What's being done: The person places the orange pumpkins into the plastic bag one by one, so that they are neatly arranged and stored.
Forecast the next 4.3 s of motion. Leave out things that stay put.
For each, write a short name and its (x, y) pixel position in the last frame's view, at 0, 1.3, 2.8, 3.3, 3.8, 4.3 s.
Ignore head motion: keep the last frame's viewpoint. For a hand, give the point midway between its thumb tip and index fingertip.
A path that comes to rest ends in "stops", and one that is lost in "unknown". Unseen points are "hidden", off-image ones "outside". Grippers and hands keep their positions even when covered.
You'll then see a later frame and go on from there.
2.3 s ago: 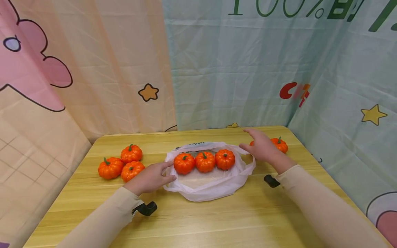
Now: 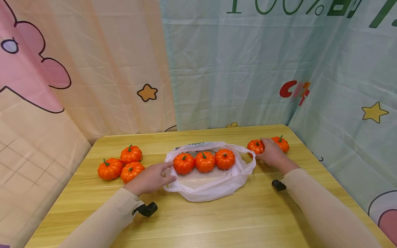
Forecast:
small orange pumpkin: (256, 147) (242, 134) (191, 174) (189, 179) stops
right hand: (257, 147) (242, 134) (190, 174) (188, 178) stops

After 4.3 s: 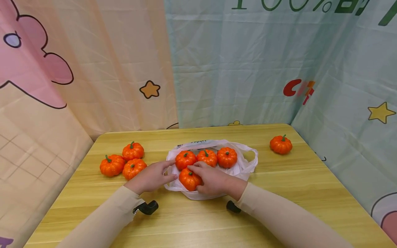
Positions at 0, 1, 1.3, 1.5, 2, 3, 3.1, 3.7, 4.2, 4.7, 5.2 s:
right hand: (191, 179) (188, 180) (188, 180) (188, 180) (188, 180) (220, 140) (233, 131) (276, 130) (282, 139) stops

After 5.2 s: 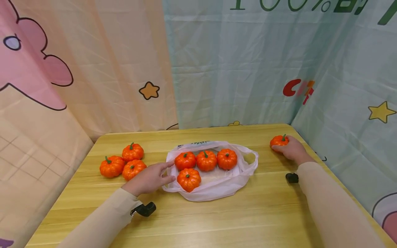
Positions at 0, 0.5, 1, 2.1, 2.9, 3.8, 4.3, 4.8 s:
small orange pumpkin: (280, 143) (280, 143) (280, 143) (257, 123) (212, 160) (210, 174) stops
right hand: (282, 142) (282, 143) (282, 142) (255, 121) (209, 159) (207, 174) (207, 176) (207, 177)

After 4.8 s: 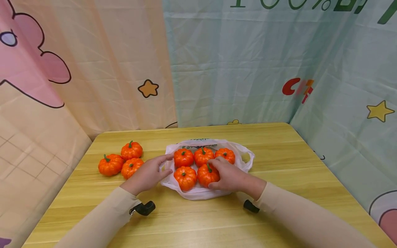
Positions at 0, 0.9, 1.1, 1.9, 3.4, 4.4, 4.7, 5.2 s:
left hand: (172, 164) (171, 164) (171, 164) (169, 164) (130, 162) (134, 168) stops
right hand: (206, 176) (204, 177) (205, 176) (219, 159) (241, 152) (240, 154) (241, 153) (243, 150)

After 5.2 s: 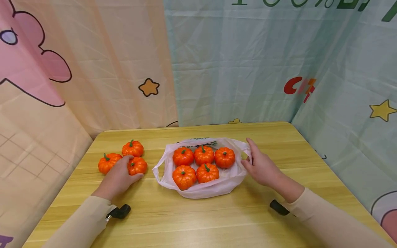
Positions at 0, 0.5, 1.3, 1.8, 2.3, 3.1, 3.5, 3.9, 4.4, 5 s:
small orange pumpkin: (137, 167) (137, 166) (130, 160) (151, 149) (197, 149) (224, 161) (228, 165) (229, 166) stops
left hand: (136, 167) (136, 167) (130, 158) (151, 148) (197, 149) (226, 162) (229, 166) stops
right hand: (244, 150) (243, 151) (241, 156) stops

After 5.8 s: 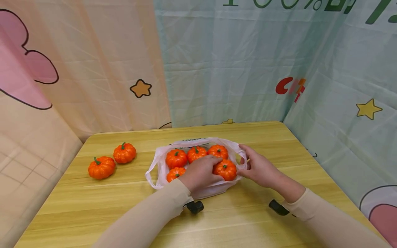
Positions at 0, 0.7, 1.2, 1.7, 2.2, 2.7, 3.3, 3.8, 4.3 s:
left hand: (223, 170) (222, 171) (222, 171) (222, 171) (222, 171) (223, 172) (215, 164) (167, 142) (125, 143)

